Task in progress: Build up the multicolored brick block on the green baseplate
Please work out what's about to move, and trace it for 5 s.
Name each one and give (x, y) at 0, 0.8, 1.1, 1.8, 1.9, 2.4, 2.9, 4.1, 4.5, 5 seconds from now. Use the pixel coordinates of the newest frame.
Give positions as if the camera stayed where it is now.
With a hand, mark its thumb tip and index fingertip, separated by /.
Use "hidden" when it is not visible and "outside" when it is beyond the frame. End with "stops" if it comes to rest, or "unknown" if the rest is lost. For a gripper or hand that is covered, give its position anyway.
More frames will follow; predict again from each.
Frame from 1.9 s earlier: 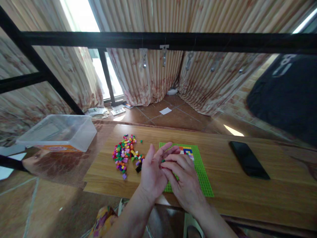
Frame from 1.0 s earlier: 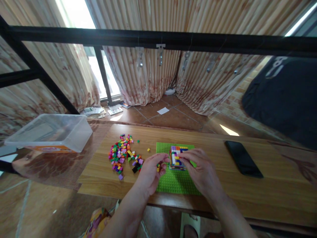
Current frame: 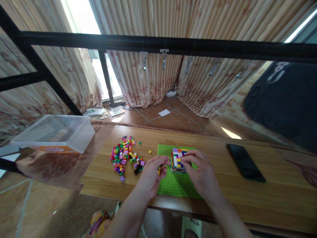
small yellow brick: hidden hidden hidden hidden hidden hidden (161, 160) (196, 161) (193, 163) (191, 164)
small lavender brick: hidden hidden hidden hidden hidden hidden (158, 161) (171, 160) stops
small golden yellow brick: (159, 172) (145, 172) (145, 172) (145, 172) (145, 172) (145, 172) hidden hidden hidden hidden
left hand: (169, 158)/(169, 159) (149, 161)/(151, 152) (139, 159)/(139, 154) (134, 157)/(138, 155) (135, 160)/(138, 158) (136, 163)/(139, 166) (161, 163)/(160, 158) (174, 164)/(173, 160) (175, 165)/(173, 161) (175, 166)/(174, 163)
right hand: (182, 160)/(180, 162) (195, 155)/(191, 154) (193, 159)/(190, 158) (190, 160)/(186, 159) (190, 160)/(186, 159) (190, 159)/(187, 160) (181, 165)/(177, 161) (196, 162)/(193, 160) (193, 163)/(189, 161) (193, 166)/(190, 162)

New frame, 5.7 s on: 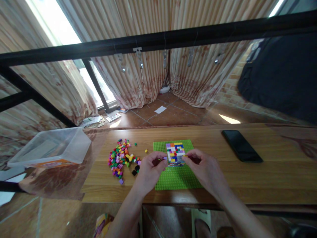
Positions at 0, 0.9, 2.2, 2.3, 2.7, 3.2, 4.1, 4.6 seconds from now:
small yellow brick: hidden hidden hidden hidden hidden (190, 151) (190, 153) (185, 156)
right hand: (183, 157)/(185, 159) (186, 156)/(185, 159) (189, 153)/(188, 157) (191, 156)/(188, 156) (188, 159)/(182, 158) (191, 149)/(190, 149) (191, 154)/(188, 152) (186, 159)/(183, 155)

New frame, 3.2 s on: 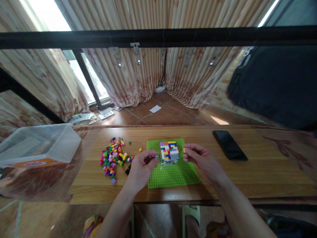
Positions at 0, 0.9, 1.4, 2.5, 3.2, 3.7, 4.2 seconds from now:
small yellow brick: (184, 150) (183, 152) (179, 155) (177, 155) (177, 156) (177, 156) (176, 153)
right hand: (185, 148)/(184, 148) (185, 153)/(182, 151) (180, 158)/(177, 153) (179, 158)/(178, 159) (180, 158)/(177, 159) (177, 156)/(177, 155) (177, 156)/(176, 156)

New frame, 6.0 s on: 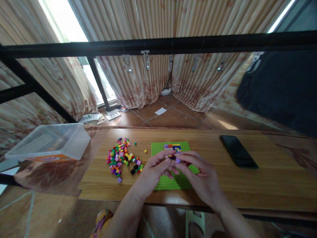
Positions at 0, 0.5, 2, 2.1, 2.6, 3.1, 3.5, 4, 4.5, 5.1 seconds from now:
small lime green brick: hidden hidden (142, 167) (142, 167) (142, 167) (142, 167) (142, 170) (141, 168) (162, 155) (175, 157)
left hand: (173, 160)/(176, 153) (165, 157)/(160, 148) (179, 154)/(165, 143) (171, 149)/(161, 143) (127, 143)/(128, 143) (126, 147)/(126, 145) (123, 148)/(124, 146) (128, 148)/(128, 146) (145, 153)/(144, 150) (163, 156)/(163, 152)
right hand: (179, 165)/(176, 159) (182, 161)/(177, 157) (189, 162)/(181, 153) (194, 160)/(185, 152) (156, 181)/(147, 178) (143, 174)/(141, 167) (144, 173)/(142, 170) (142, 171)/(142, 172) (166, 157)/(162, 153) (178, 159)/(174, 159)

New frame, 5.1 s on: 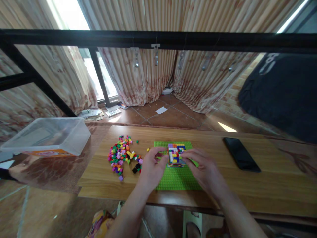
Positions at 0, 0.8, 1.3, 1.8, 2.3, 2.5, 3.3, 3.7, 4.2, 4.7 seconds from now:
small pale yellow brick: hidden hidden hidden hidden hidden hidden (175, 163) (182, 159) stops
left hand: (167, 156)/(167, 152) (174, 157)/(173, 149) (166, 155)/(165, 148) (138, 152)/(138, 146) (129, 157)/(133, 152) (131, 154)/(135, 147) (179, 165)/(177, 156) (165, 155)/(165, 152) (171, 159)/(171, 154) (171, 160)/(170, 155)
right hand: (183, 159)/(179, 159) (188, 151)/(188, 145) (180, 153)/(182, 146) (180, 153)/(180, 148) (182, 151)/(181, 148) (186, 149)/(186, 146) (178, 165)/(173, 165) (186, 159)/(182, 158) stops

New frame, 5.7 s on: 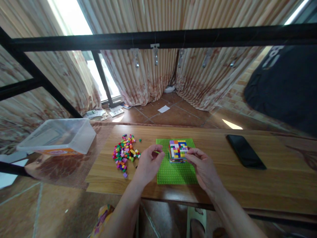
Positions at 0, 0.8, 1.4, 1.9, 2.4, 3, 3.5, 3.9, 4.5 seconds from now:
small dark green brick: hidden hidden hidden (155, 151) (174, 155) (192, 148) (185, 149) hidden hidden
small white brick: hidden hidden hidden (152, 152) (172, 158) (167, 153) (168, 156) (169, 155) hidden
left hand: (164, 153)/(165, 150) (137, 159)/(141, 157) (139, 158)/(141, 158) (152, 154)/(154, 154) (174, 161)/(175, 160) (171, 154)/(168, 155) (172, 156)/(169, 156) (171, 155)/(169, 156) (177, 164)/(179, 157)
right hand: (185, 154)/(189, 154) (187, 151)/(190, 151) (188, 151)/(190, 151) (186, 154)/(184, 150) (175, 160)/(172, 159) (196, 147)/(194, 143) (186, 152)/(185, 149) (186, 152)/(179, 148) (182, 153)/(178, 152)

